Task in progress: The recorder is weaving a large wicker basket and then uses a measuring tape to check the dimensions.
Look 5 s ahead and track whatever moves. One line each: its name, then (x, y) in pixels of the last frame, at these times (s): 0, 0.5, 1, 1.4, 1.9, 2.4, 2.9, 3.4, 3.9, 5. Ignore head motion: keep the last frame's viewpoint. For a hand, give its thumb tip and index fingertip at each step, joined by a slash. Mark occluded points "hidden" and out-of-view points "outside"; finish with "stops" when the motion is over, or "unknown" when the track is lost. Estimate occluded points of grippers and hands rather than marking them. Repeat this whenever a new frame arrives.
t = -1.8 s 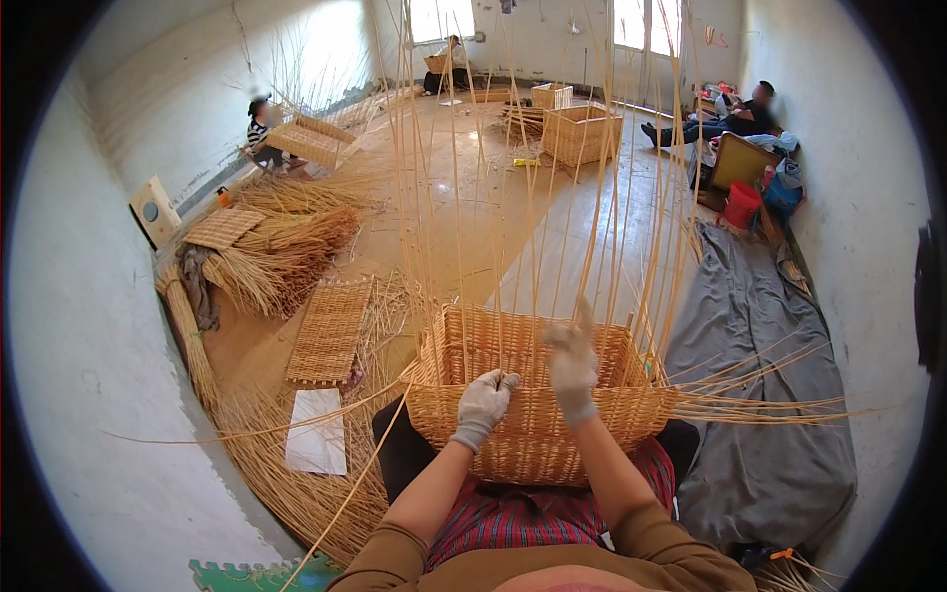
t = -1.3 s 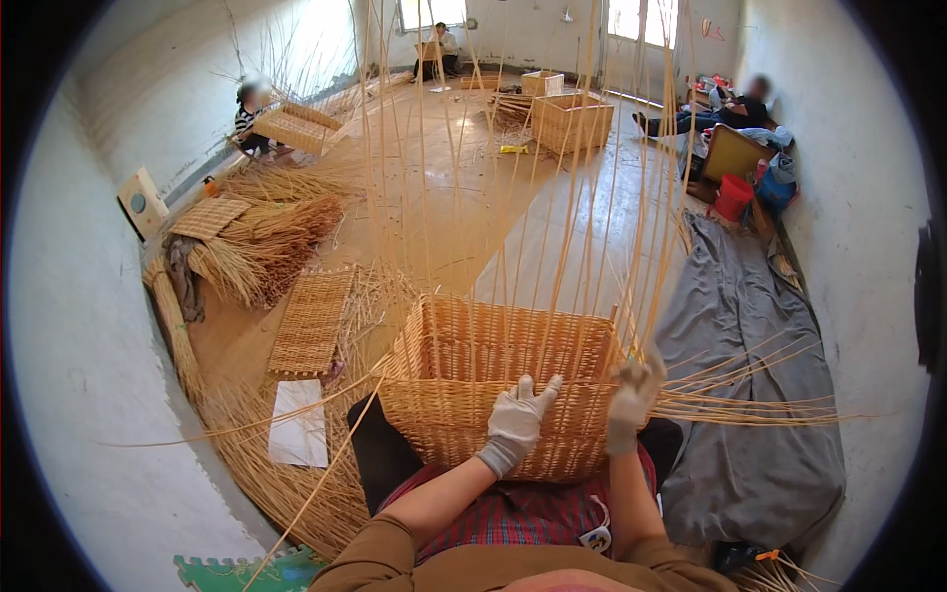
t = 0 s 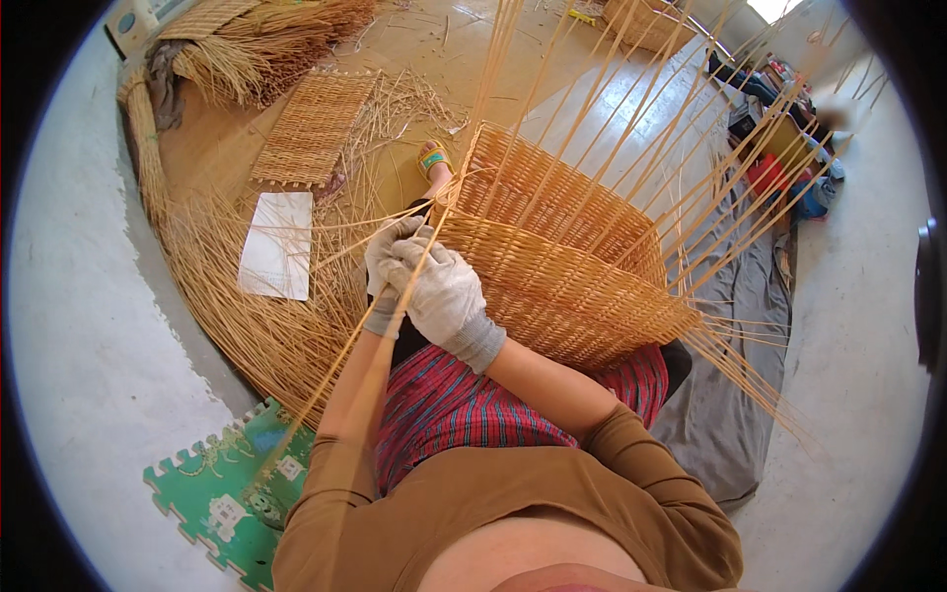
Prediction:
long wicker strand: (392, 326) (426, 338) (422, 362) (419, 362) (422, 325) (422, 325) (422, 325) (488, 290) (524, 229) (661, 284)
left hand: (405, 229)/(414, 219) (430, 214)/(432, 198) (456, 240)/(446, 213) (455, 206)/(442, 189) (513, 226)/(505, 228) (559, 279)/(592, 251) (596, 297)/(638, 275) (410, 215)/(408, 201) (490, 263)/(507, 223) (574, 281)/(618, 257)
right hand: (398, 284)/(388, 263) (398, 291)/(392, 277) (544, 246)/(517, 254) (521, 150)/(538, 110) (586, 246)/(598, 228) (621, 230)/(637, 202) (700, 259)/(717, 246) (485, 310)/(468, 293) (561, 238)/(547, 229) (646, 283)/(664, 266)

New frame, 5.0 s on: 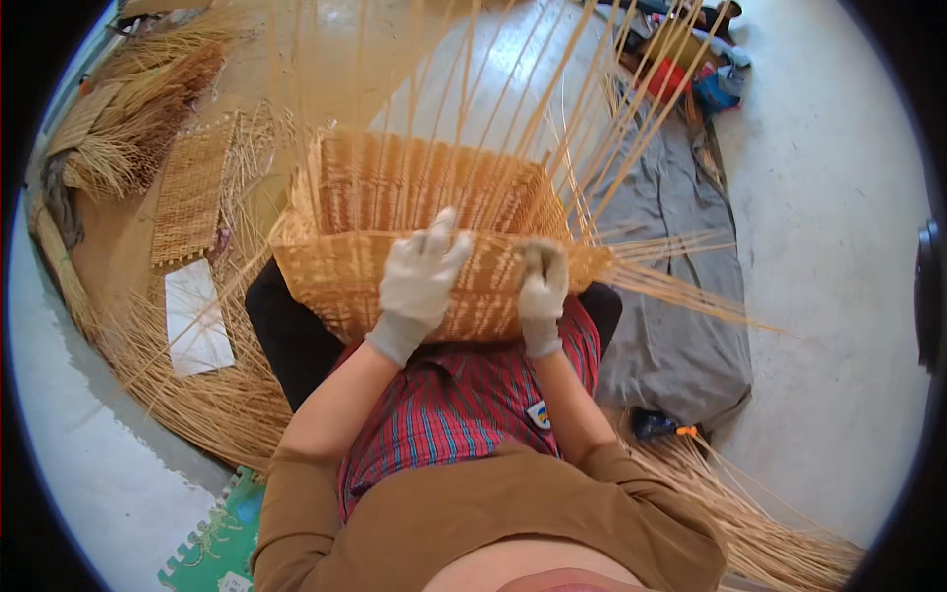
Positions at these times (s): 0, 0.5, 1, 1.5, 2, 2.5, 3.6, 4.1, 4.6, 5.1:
large wicker basket: (436, 240) (432, 243) (422, 244) (404, 238) (403, 241) (417, 237) (420, 239) (443, 235) stops
long wicker strand: (525, 240) (540, 189) hidden hidden hidden hidden hidden hidden hidden hidden
long wicker strand: (210, 336) (210, 336) (210, 336) (222, 345) (240, 358) (226, 349) stops
left hand: (451, 261)/(483, 221) (469, 262)/(510, 225) (389, 257)/(369, 238) (317, 250)/(292, 232) (324, 224)/(311, 228) (325, 258)/(303, 263) (295, 239)/(276, 246) (293, 243)/(285, 241) (297, 243)/(291, 238) (296, 251)/(288, 243)
right hand: (537, 234)/(551, 209) (532, 195)/(531, 154) (520, 269)/(515, 249) (278, 333)/(260, 312) (330, 160)/(318, 129) (461, 235)/(456, 231) (361, 206)/(363, 175) (300, 185)/(344, 170) (319, 172)/(366, 150) (309, 195)/(317, 155)

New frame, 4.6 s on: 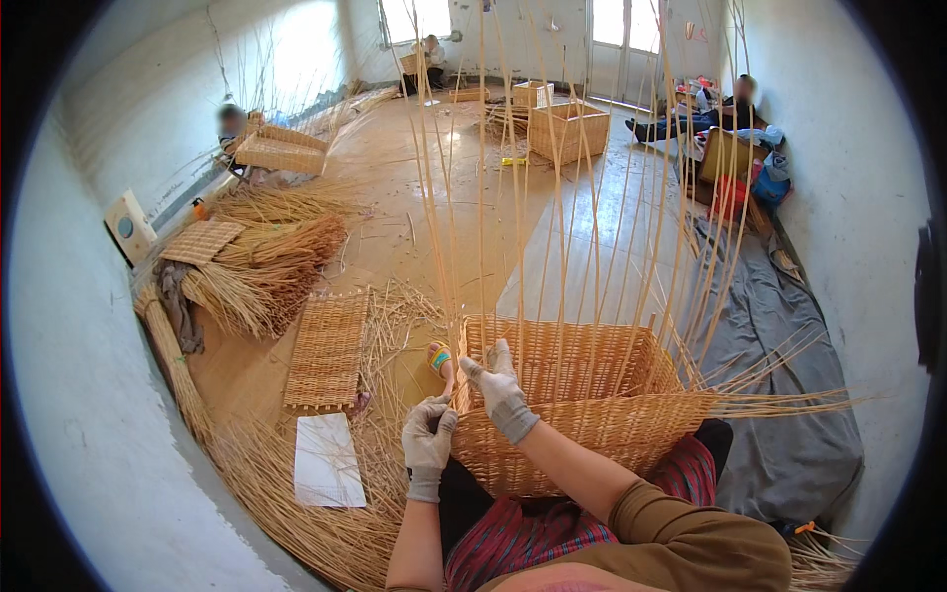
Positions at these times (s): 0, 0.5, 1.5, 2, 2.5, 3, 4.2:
large wicker basket: (574, 407) (575, 406) (572, 410) (551, 413) (548, 405) (538, 409) (558, 415)
long wicker strand: (381, 492) (381, 492) (381, 492) (381, 492) (407, 499) (482, 418) hidden
left hand: (450, 414)/(445, 411) (450, 421)/(443, 415) (494, 437)/(499, 404) (554, 433)/(551, 405) (430, 420)/(447, 399) (464, 423)/(453, 404) (461, 427)/(478, 405)
right hand: (466, 357)/(500, 337) (483, 380)/(482, 349) (579, 390)/(588, 351) (561, 378)/(561, 361) (413, 470)/(406, 454) (514, 416)/(499, 422) (582, 400)/(572, 385)

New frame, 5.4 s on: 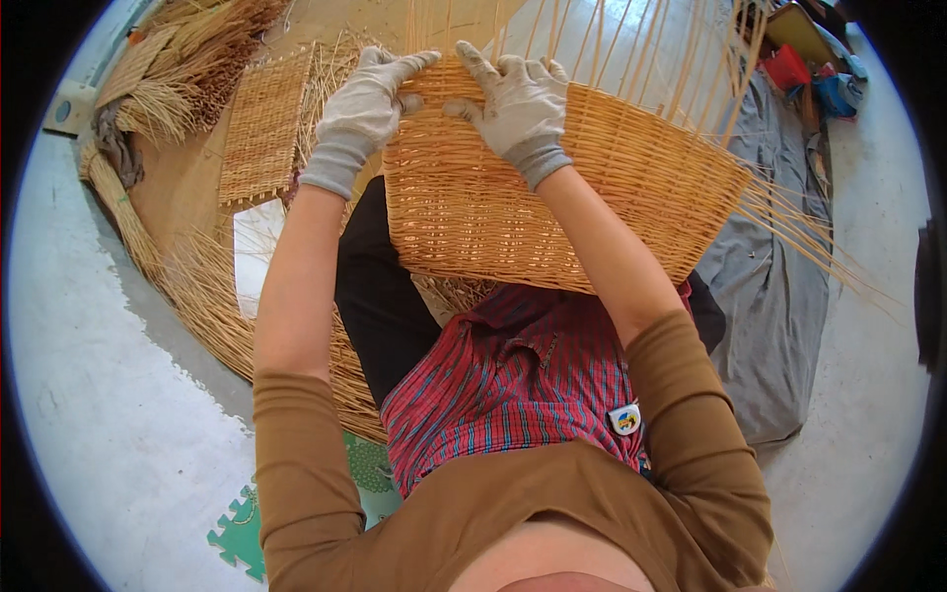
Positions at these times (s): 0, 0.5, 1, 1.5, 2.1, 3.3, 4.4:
large wicker basket: (555, 185) (548, 184) (551, 185) (571, 171) (564, 165) stops
small blue and white tape measure: (624, 419) (624, 419) (624, 419) (628, 407) (631, 393) (509, 335) (592, 271)
left hand: (406, 98)/(428, 59) (391, 94)/(407, 49) (532, 138)/(549, 67) (535, 297)/(559, 244) (573, 320)/(576, 272) (517, 303)/(521, 312) (596, 222)/(606, 239)
right hand: (448, 101)/(464, 47) (526, 115)/(535, 64) (564, 119)/(590, 75) (616, 427)/(604, 411) (618, 419)/(633, 378) (629, 343)/(648, 332) (685, 365)/(680, 364)

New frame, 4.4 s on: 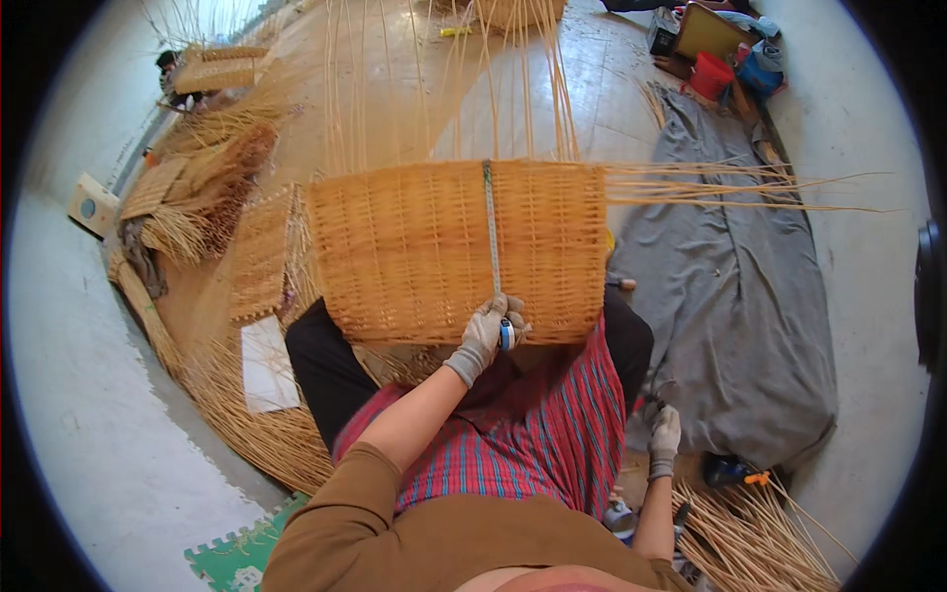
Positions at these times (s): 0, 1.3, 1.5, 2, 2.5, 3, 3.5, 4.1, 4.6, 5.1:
small blue and white tape measure: (506, 334) (504, 379) (496, 375) (499, 379) (502, 378) stops
red-handled pruning shears: hidden (682, 345) (620, 309) (608, 314) (607, 313) (601, 311) (601, 316) (619, 255) (611, 249) (627, 248)
black and white marker pen: hidden (664, 345) (653, 332) (620, 293) (621, 288) (620, 288) (621, 291) hidden hidden (605, 259)
left hand: (499, 291)/(517, 304) (503, 342)/(514, 343) (491, 339)/(503, 339) (498, 344)/(510, 347) (501, 345)/(513, 347) (501, 344)/(513, 348) (501, 344)/(514, 348) (503, 345)/(512, 343) (496, 338)/(506, 346) (502, 335)/(506, 340)
right hand: (663, 405)/(660, 407) (652, 347)/(663, 337) (611, 327)/(650, 304) (595, 343)/(638, 309) (599, 342)/(641, 308) (594, 341)/(634, 306) (596, 339)/(628, 307) (596, 261)/(604, 256) (590, 248)/(593, 248) (600, 245)/(602, 247)

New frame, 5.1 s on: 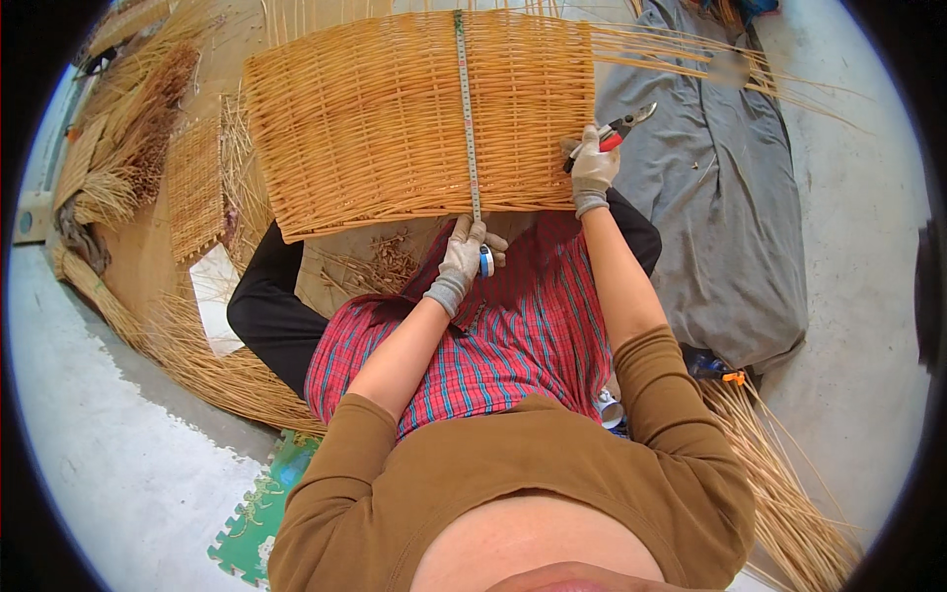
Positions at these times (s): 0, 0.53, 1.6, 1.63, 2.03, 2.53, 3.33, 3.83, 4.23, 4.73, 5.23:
large wicker basket: (426, 121) (420, 119) (424, 110) (422, 113) (427, 119) (422, 120) (430, 121) (430, 126) (431, 123) (425, 138) (428, 170)
small blue and white tape measure: (485, 262) (389, 268) (375, 264) (374, 265) (435, 269) (461, 252) (519, 270) (519, 255) (518, 261) (511, 278) hidden
red-handled pruning shears: (618, 130) (624, 138) (632, 135) (628, 136) (625, 143) (621, 132) (622, 147) (623, 134) (622, 139) (607, 166) (587, 209)
black and white marker pen: (592, 139) (600, 143) (600, 147) (600, 148) (600, 149) (595, 138) (589, 158) (591, 142) (592, 145) (581, 175) hidden
left hand: (479, 220)/(483, 225) (373, 221)/(389, 229) (360, 226)/(373, 230) (360, 229)/(373, 232) (425, 224)/(438, 233) (449, 212)/(457, 216) (514, 225)/(525, 234) (515, 214)/(517, 217) (513, 221)/(515, 223) (510, 245)/(514, 244) (521, 184)/(522, 168)
right hand: (589, 124)/(589, 126) (598, 130)/(597, 135) (606, 127)/(610, 130) (603, 128)/(609, 131) (599, 135)/(603, 138) (596, 123)/(594, 125) (592, 143)/(587, 146) (591, 129)/(587, 122) (591, 134)/(593, 126) (578, 159)/(582, 158) (549, 219)/(559, 212)

